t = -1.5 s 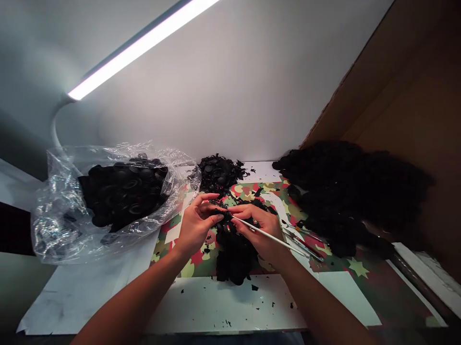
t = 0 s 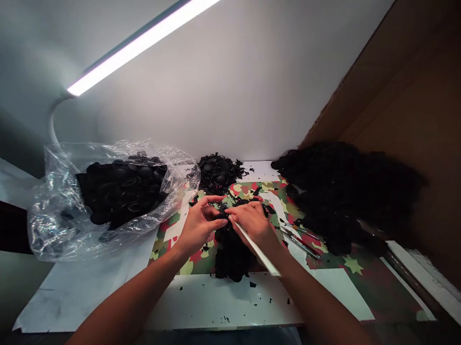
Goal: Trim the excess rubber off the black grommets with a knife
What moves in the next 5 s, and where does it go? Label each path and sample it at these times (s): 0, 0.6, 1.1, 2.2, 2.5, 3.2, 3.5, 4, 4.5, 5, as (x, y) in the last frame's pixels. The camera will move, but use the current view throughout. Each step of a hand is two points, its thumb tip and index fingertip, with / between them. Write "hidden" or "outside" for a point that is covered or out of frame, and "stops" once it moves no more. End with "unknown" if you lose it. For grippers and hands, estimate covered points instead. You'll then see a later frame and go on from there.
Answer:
white-handled knife: (255, 247) (268, 223) (247, 249) (267, 233) (271, 231) (268, 237) (270, 225) (264, 245) (271, 228) (270, 232)
right hand: (235, 215)/(230, 217) (233, 218)/(233, 225) (228, 219)/(221, 220) (233, 221)/(232, 227) (234, 221)/(234, 228) (234, 221)/(233, 228) (234, 218)/(234, 226) (233, 219)/(230, 223) (237, 216)/(237, 223) (234, 222)/(232, 227)

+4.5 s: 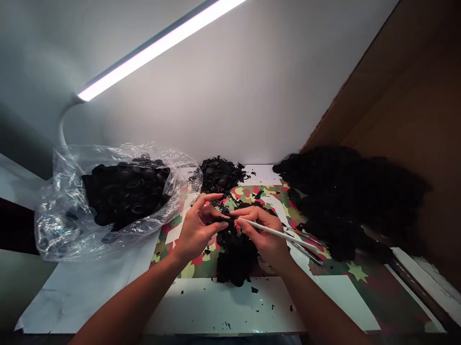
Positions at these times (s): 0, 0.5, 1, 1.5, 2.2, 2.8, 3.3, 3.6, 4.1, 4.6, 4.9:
white-handled knife: (274, 232) (272, 236) (266, 251) (273, 224) (280, 217) (283, 211) (291, 217) (278, 225) (273, 238) (266, 235) (259, 222)
clump of untrimmed black grommets: (236, 261) (236, 261) (236, 261) (236, 261) (236, 261) (244, 262) (235, 230) (234, 230) (233, 233) (231, 241) (232, 242)
left hand: (229, 223)/(222, 196) (229, 224)/(224, 199) (231, 225)/(225, 202) (231, 226)/(223, 197) (122, 164)/(120, 164) (244, 283)/(241, 258) (224, 208)/(227, 209) (229, 220)/(230, 208) (218, 205)/(223, 211) (218, 204)/(222, 216) (229, 229)/(229, 212)
right hand: (240, 219)/(240, 226) (236, 225)/(234, 230) (236, 223)/(231, 229) (245, 209)/(245, 215) (252, 203)/(255, 211) (256, 202)/(259, 210) (258, 202)/(258, 210) (247, 212)/(247, 219) (239, 220)/(240, 227) (232, 223)/(229, 227) (234, 218)/(234, 225)

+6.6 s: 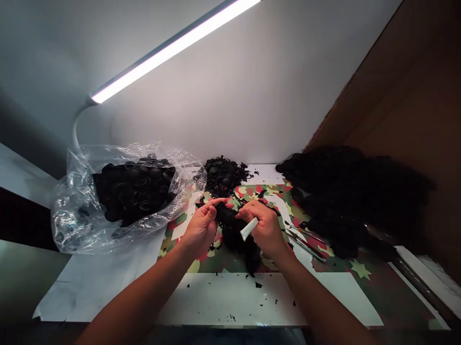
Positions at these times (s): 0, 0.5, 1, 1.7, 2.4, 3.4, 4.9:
white-handled knife: (249, 228) (229, 247) (228, 247) (234, 236) (261, 221) (260, 224) hidden
black rubber grommet: (220, 211) (224, 220) (225, 222) (208, 205) (221, 218) stops
clump of untrimmed black grommets: (238, 238) (240, 246) (246, 251) (243, 247) (223, 239) stops
left hand: (217, 207)/(226, 201) (230, 216)/(224, 210) (223, 223)/(233, 221) (208, 203)/(210, 200) (215, 215)/(215, 209) (224, 226)/(217, 213) (220, 222)/(220, 220)
right hand: (240, 209)/(240, 220) (228, 221)/(229, 227) (231, 218)/(231, 224) (234, 221)/(241, 234) (235, 212)/(239, 226) (230, 217)/(232, 234) unknown

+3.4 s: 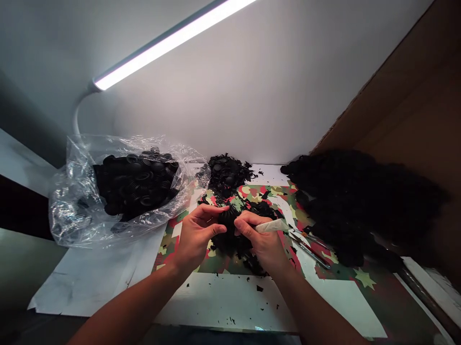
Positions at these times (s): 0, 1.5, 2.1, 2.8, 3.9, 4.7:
white-handled knife: (268, 227) hidden (264, 258) (271, 233) (264, 255) (281, 227)
left hand: (229, 227)/(222, 213) (225, 222)/(225, 220) (228, 225)/(228, 222) (230, 229)/(227, 225) (227, 226)/(226, 224) (227, 225)/(226, 216)

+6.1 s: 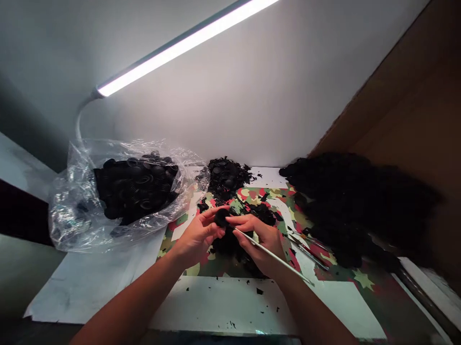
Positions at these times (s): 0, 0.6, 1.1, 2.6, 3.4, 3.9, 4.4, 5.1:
white-handled knife: (272, 255) (320, 270) (321, 317) (305, 322) (310, 320) (316, 315) (306, 266) (301, 238)
black rubber grommet: (222, 218) (252, 239) (255, 237) (253, 240) (253, 239) (254, 242) (229, 236) (193, 227)
slim metal trimming tool: (310, 256) (310, 239) (291, 250) (275, 262) (272, 258) (275, 235) (286, 227) (293, 222)
left hand: (218, 221)/(224, 208) (257, 252)/(256, 224) (257, 248)/(257, 219) (254, 251)/(251, 221) (252, 250)/(251, 221) (255, 253)/(254, 223) (149, 171)/(149, 164) (188, 232)/(199, 216)
right hand: (237, 230)/(237, 235) (312, 246)/(303, 235) (286, 264)/(271, 238) (274, 266)/(260, 246) (270, 262)/(255, 247) (272, 246)/(257, 229) unknown

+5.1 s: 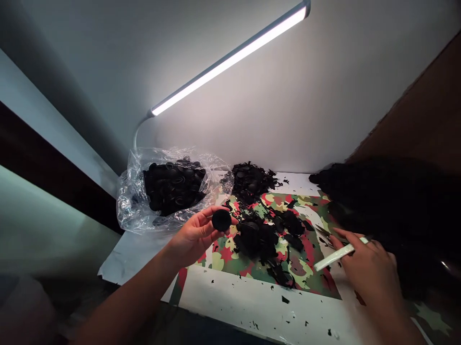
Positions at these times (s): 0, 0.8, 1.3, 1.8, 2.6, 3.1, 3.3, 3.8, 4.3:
white-handled knife: (339, 254) (266, 280) (257, 265) (319, 247) (319, 230) (310, 239) (309, 243) (301, 250) (289, 234)
black rubber grommet: (221, 220) (247, 240) (246, 234) (172, 169) hidden hidden hidden hidden hidden
black rubber grommet: hidden hidden hidden hidden hidden (262, 215) (260, 215) (252, 218) (249, 213)
clump of untrimmed black grommets: (256, 239) (256, 239) (256, 239) (256, 239) (266, 243) (258, 232) (258, 233) (265, 237) (266, 238)
slim metal trimming tool: (328, 235) (348, 246) stops
left hand: (217, 223)/(226, 212) (246, 248)/(255, 229) (250, 242)/(252, 222) (185, 171)/(179, 165) (270, 232)/(264, 229) (261, 218)/(248, 208) (265, 222)/(254, 202) (265, 221)/(262, 205) (259, 222)/(249, 202)
right hand: (335, 238)/(333, 233) (260, 243)/(250, 249) (258, 236)/(253, 243) (314, 224)/(311, 232) (285, 203)/(279, 203) (279, 215)/(278, 220) (277, 219)/(276, 225) (274, 222)/(274, 228) (282, 224)/(279, 228)

